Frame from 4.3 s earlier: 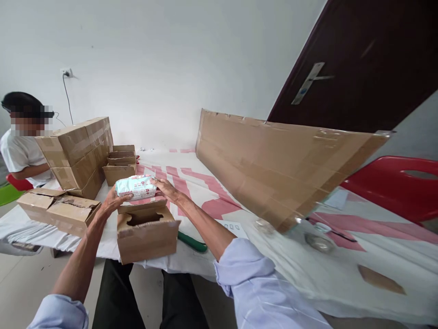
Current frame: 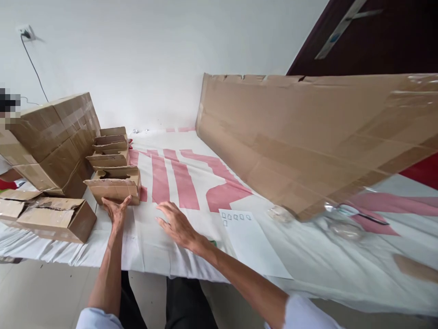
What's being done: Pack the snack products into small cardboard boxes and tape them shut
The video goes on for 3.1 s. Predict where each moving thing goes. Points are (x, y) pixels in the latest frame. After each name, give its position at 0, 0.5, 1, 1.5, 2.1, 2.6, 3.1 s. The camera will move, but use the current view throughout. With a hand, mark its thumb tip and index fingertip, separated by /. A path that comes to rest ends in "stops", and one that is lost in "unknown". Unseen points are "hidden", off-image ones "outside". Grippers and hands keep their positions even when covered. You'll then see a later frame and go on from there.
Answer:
small open cardboard box: (116, 186) (113, 170) (115, 160) (115, 164) stops
small cardboard box with torn taped seam: (58, 219) (58, 219) (58, 219) (67, 267) (76, 298) (81, 281) (79, 266)
small open cardboard box: (111, 159) (111, 159) (116, 142) (111, 144) stops
small open cardboard box: (112, 138) (112, 138) (119, 129) (105, 135) (105, 135) (105, 135) hidden
left hand: (130, 196)/(105, 194) (125, 178)/(104, 178) (127, 164)/(124, 165) (102, 235)/(108, 190) (97, 195)/(94, 174) (98, 181)/(96, 167) (109, 164)/(107, 150)
right hand: (158, 216)/(154, 210) (191, 238)/(187, 229) (191, 239)/(188, 231) (190, 241)/(189, 234) (154, 266)/(151, 249) outside/(90, 284) (80, 309)/(79, 273)

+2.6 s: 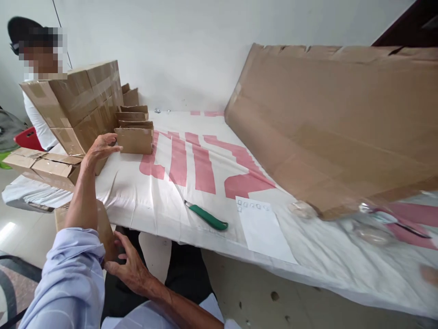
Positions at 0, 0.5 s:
small cardboard box with torn taped seam: (99, 233) (98, 221)
left hand: (121, 150)/(119, 137) (133, 134)/(132, 120)
right hand: (102, 271)/(111, 232) (105, 247)/(103, 222)

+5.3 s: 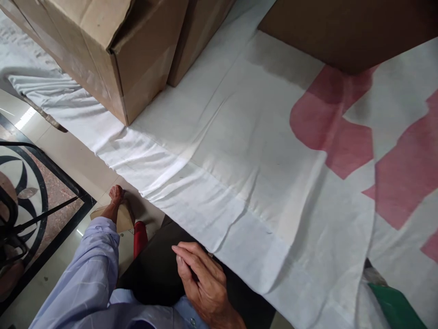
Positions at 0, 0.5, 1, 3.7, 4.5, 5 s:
small cardboard box with torn taped seam: (119, 218) (119, 218) (119, 218) (119, 218) (119, 218) (112, 224)
small white sticker label: hidden hidden hidden hidden (134, 233) (142, 237)
left hand: (124, 192)/(120, 188) (125, 194)/(121, 190) (127, 200)/(124, 195) unknown
right hand: (183, 256)/(170, 250) (183, 254)/(170, 247) (174, 247)/(163, 243) (171, 240)/(159, 231) (133, 233)/(134, 235) (143, 236)/(147, 238)

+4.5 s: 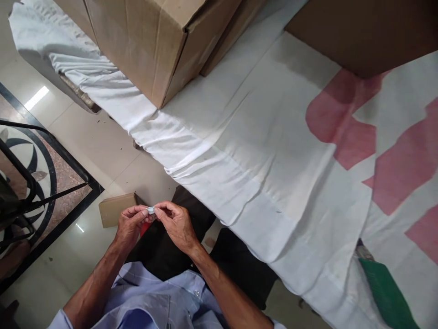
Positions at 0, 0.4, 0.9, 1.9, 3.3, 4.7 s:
small cardboard box with torn taped seam: (117, 210) (120, 209) (116, 209) outside stops
small white sticker label: (151, 210) (161, 212) (177, 228) hidden hidden hidden
left hand: (146, 209)/(150, 211) (129, 221)/(123, 199) (109, 216)/(106, 193) unknown
right hand: (153, 208)/(152, 212) (164, 209)/(164, 215) (181, 226)/(177, 229) unknown

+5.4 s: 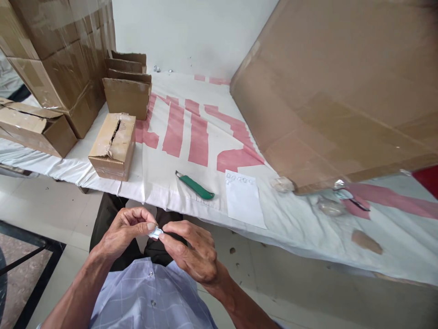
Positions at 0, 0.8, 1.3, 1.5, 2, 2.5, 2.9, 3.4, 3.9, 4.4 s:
small white sticker label: (156, 233) (159, 234) (154, 238) (160, 231) (168, 216) (167, 212) (178, 209) (182, 213) (194, 208) hidden
left hand: (158, 224)/(155, 231) (152, 232)/(151, 238) (143, 239)/(141, 244) (135, 235)/(134, 239) (147, 219)/(152, 208) (159, 221)/(166, 210) (170, 223)/(179, 209) (182, 218)/(178, 209) (196, 209)/(191, 212) (187, 236)/(181, 237)
right hand: (167, 237)/(158, 240) (172, 238)/(161, 241) (170, 238)/(162, 243) (169, 232)/(167, 239) (174, 219)/(171, 225) (175, 217)/(180, 211) (181, 210)/(174, 210) (182, 211)/(180, 218) (196, 206)/(192, 210) (249, 171)/(246, 175)

